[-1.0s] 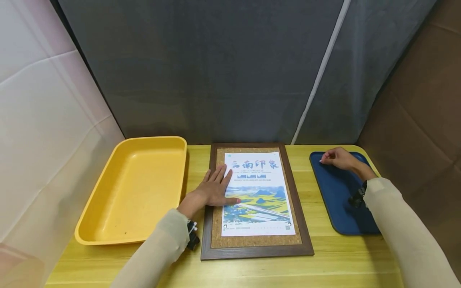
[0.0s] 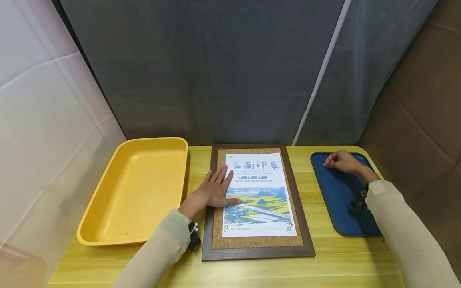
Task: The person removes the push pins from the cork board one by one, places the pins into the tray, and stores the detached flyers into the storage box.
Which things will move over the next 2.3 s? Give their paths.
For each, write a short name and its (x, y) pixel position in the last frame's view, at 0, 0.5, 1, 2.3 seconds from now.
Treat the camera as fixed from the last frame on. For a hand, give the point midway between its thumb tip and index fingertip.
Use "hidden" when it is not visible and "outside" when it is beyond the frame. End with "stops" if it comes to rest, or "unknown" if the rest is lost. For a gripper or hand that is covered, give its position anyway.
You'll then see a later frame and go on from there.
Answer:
right hand: (315, 165) (315, 165) (311, 160) (287, 157)

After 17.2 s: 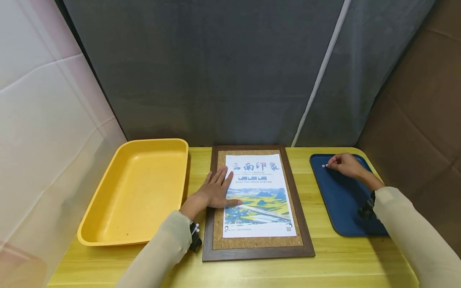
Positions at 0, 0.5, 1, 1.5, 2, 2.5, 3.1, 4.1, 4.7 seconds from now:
right hand: (317, 166) (320, 168) (321, 170) (321, 171) (322, 168) (316, 170) (306, 177) (291, 191) (286, 205)

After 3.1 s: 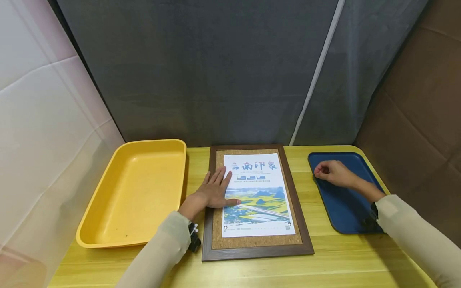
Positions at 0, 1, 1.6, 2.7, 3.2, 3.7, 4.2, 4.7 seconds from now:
right hand: (304, 175) (290, 189) (284, 203) (280, 221) stops

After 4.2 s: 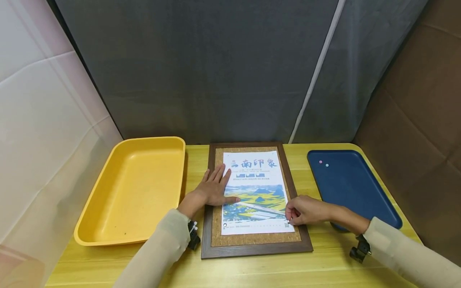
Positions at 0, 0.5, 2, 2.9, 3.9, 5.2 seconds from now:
dark push pin: (289, 221) (288, 221) (289, 221) (293, 203) (315, 182) (332, 171)
right hand: (280, 221) (279, 221) (280, 220) (284, 202) (306, 181) (321, 170)

